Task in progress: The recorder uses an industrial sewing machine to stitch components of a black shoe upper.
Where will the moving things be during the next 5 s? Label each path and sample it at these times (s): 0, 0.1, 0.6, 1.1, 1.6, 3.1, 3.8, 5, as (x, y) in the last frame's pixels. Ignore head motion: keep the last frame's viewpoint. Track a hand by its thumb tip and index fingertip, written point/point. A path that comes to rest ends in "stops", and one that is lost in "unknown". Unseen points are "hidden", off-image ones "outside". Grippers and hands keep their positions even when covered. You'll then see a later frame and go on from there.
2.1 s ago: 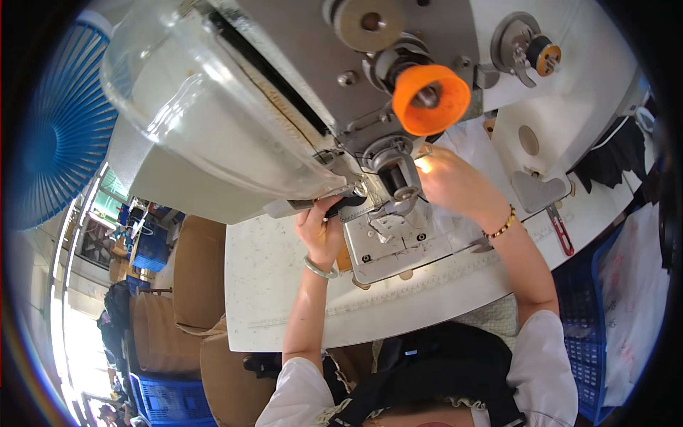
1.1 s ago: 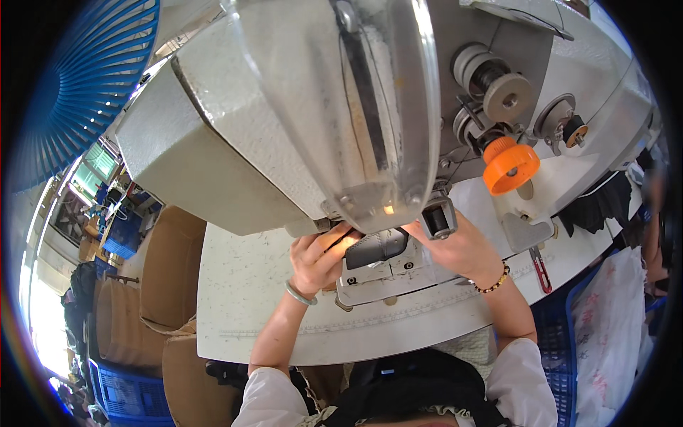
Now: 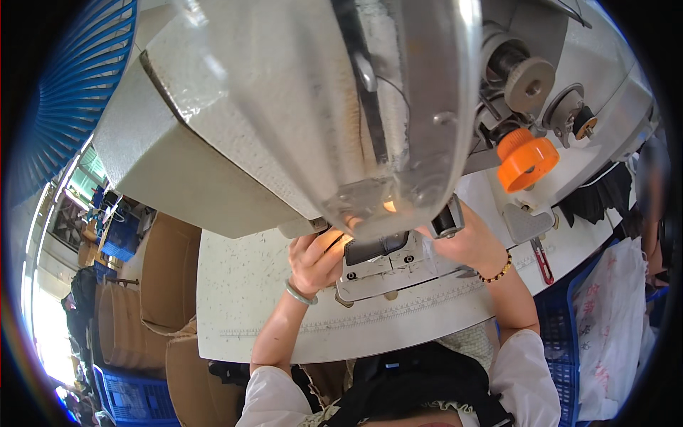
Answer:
black shoe upper: (374, 246) (374, 246) (367, 237) (374, 240) (372, 246) (368, 231) hidden hidden
left hand: (339, 243)/(346, 232) (340, 240)/(346, 232) (337, 242)/(349, 226) (344, 244)/(363, 235) (343, 247)/(355, 238) (334, 236)/(354, 226) (325, 227)/(344, 217) (327, 212)/(334, 202)
right hand: (421, 231)/(413, 216) (421, 231)/(415, 218) (424, 229)/(421, 219) (401, 251)/(411, 217) (403, 243)/(406, 224) (399, 237)/(405, 229) (402, 230)/(408, 220) (399, 225)/(400, 216)

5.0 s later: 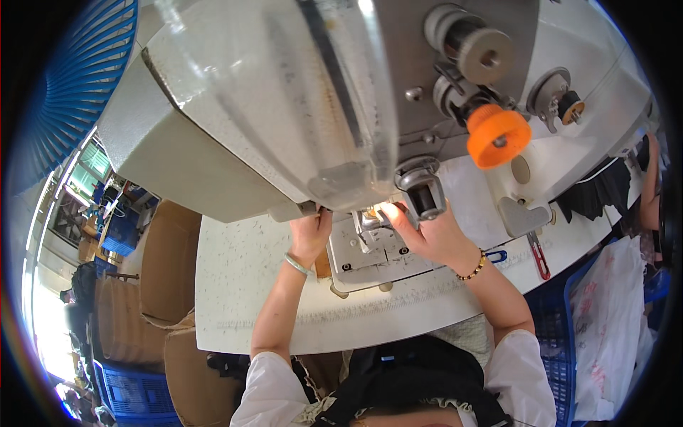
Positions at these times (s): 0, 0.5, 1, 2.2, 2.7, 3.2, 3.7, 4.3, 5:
black shoe upper: hidden (260, 285) (359, 344) (371, 338) (376, 322) (369, 320) (366, 320) (362, 315) (240, 401)
blue thread snips: (491, 256) (491, 256) (494, 275) (410, 270) (359, 274) (362, 275) (351, 272) (421, 267) (471, 260)
left hand: (322, 203)/(329, 194) (204, 247)/(207, 234) (348, 282)/(364, 267) (365, 270)/(379, 257) (328, 278)/(329, 270) (335, 279)/(341, 267) (332, 275)/(344, 262) (314, 275)/(320, 260) (262, 411)/(262, 412)
right hand: (392, 216)/(393, 207) (484, 277)/(480, 260) (507, 276)/(507, 264) (422, 268)/(426, 240) (374, 276)/(376, 262) (371, 283)/(374, 257) (365, 283)/(368, 261) (414, 270)/(419, 239) (467, 254)/(468, 234)

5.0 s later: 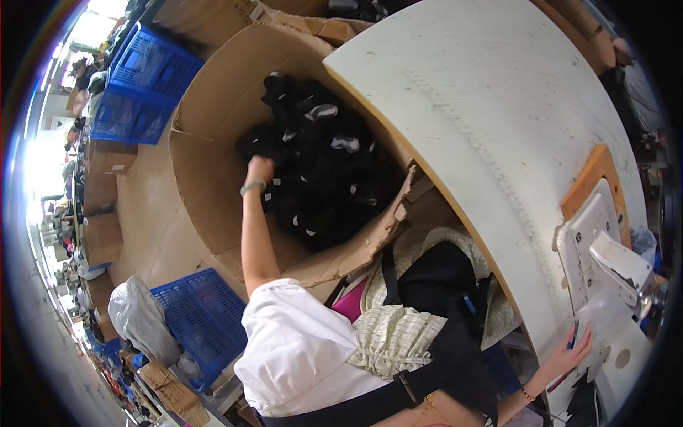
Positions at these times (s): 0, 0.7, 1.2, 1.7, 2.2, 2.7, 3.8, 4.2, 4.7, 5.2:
black shoe upper: hidden hidden (281, 116) (544, 139) (579, 249) (554, 257) (551, 265) (550, 265) (540, 262) (548, 259)
left hand: (269, 171)/(267, 172) (342, 137)/(337, 129) (247, 106)/(246, 112) (385, 19)/(416, 25) (611, 170)/(597, 137) (570, 206)/(570, 176) (587, 216)/(586, 188) (579, 207)/(594, 191) (570, 198)/(581, 180) (567, 186)/(569, 162)
right hand: (577, 328)/(590, 324) (460, 224)/(460, 177) (461, 213)/(459, 165) (520, 298)/(559, 247) (562, 278)/(582, 227) (598, 230)/(593, 233) (585, 245)/(598, 231) (551, 318)/(542, 311) (542, 295)/(555, 280) (550, 282)/(578, 270)

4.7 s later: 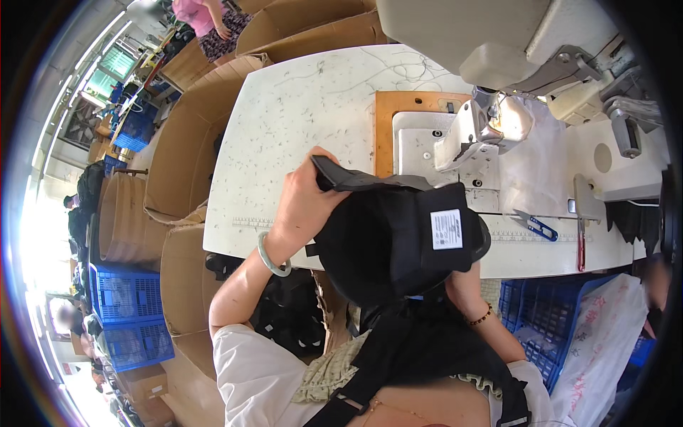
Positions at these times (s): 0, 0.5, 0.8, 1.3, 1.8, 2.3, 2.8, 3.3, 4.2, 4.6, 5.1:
black shoe upper: (393, 237) (388, 232) (397, 244) (408, 245) (414, 254) (430, 272) (447, 267) (444, 263) (446, 261) (435, 270) (439, 270)
left hand: (348, 187)/(334, 172) (343, 181)/(327, 169) (362, 187)/(339, 171) (372, 203)/(356, 189) (376, 217)/(385, 203) (422, 216)/(411, 211) (429, 220)/(415, 203) (434, 201)/(418, 196) (429, 209)/(415, 197) (438, 207)/(422, 198) (433, 227)/(423, 208)
right hand: (443, 243)/(454, 217) (420, 237)/(433, 201) (416, 247)/(416, 218) (409, 238)/(408, 209) (444, 266)/(437, 248) (461, 277)/(486, 220) (455, 220)/(455, 206) (458, 212)/(469, 189) (463, 209)/(465, 182) (453, 265)/(454, 259) (457, 257)/(449, 243)

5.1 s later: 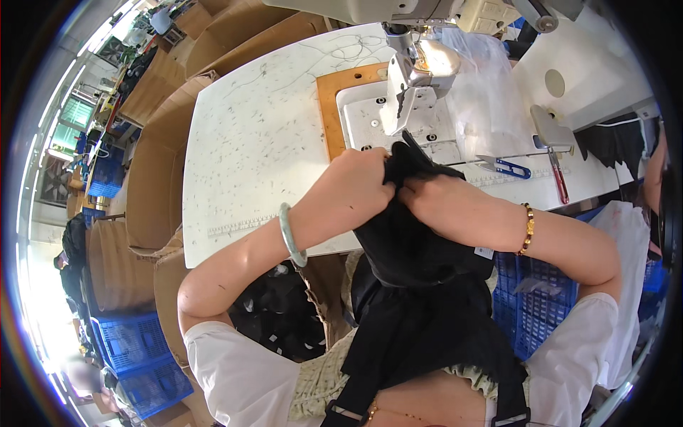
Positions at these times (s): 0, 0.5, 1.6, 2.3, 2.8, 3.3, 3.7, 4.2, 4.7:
black shoe upper: (411, 230) (416, 222) (373, 79) (379, 77) (380, 80) (395, 75) (395, 81) (406, 90) (413, 91)
left hand: (392, 187)/(379, 172) (389, 193)/(383, 179) (377, 49)/(380, 34) (365, 52)/(366, 41) (358, 73)/(360, 71) (360, 86)/(374, 59) (359, 91)/(373, 58) (365, 100)/(384, 69) (364, 103)/(386, 68)
right hand: (426, 213)/(416, 201) (432, 178)/(438, 160) (427, 38)/(429, 17) (451, 59)/(432, 45) (451, 60)/(443, 57) (453, 70)/(449, 68) (453, 89)/(448, 86) (453, 100)/(452, 92) (454, 100)/(451, 94)

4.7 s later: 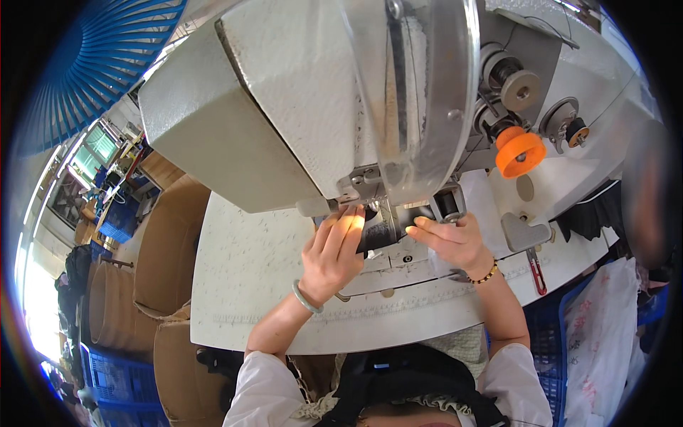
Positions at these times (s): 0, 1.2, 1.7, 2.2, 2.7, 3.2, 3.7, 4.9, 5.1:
black shoe upper: (382, 230) (381, 238) (378, 235) (375, 226) (365, 224) (365, 225) (360, 223) (364, 217) (369, 226)
left hand: (342, 239)/(358, 212) (346, 234)/(357, 221) (351, 237)/(357, 228) (346, 234)/(359, 218) (349, 218)/(352, 213) (350, 213)/(355, 212) (346, 204)/(346, 187) (342, 211)/(347, 200) (345, 229)/(356, 216)
right hand: (421, 231)/(414, 230) (432, 229)/(414, 227) (433, 211)/(420, 211) (426, 207)/(414, 211) (428, 206)/(419, 203) (429, 206)/(426, 209) (416, 185)/(442, 155) (413, 191)/(409, 180) (419, 202)/(409, 190)

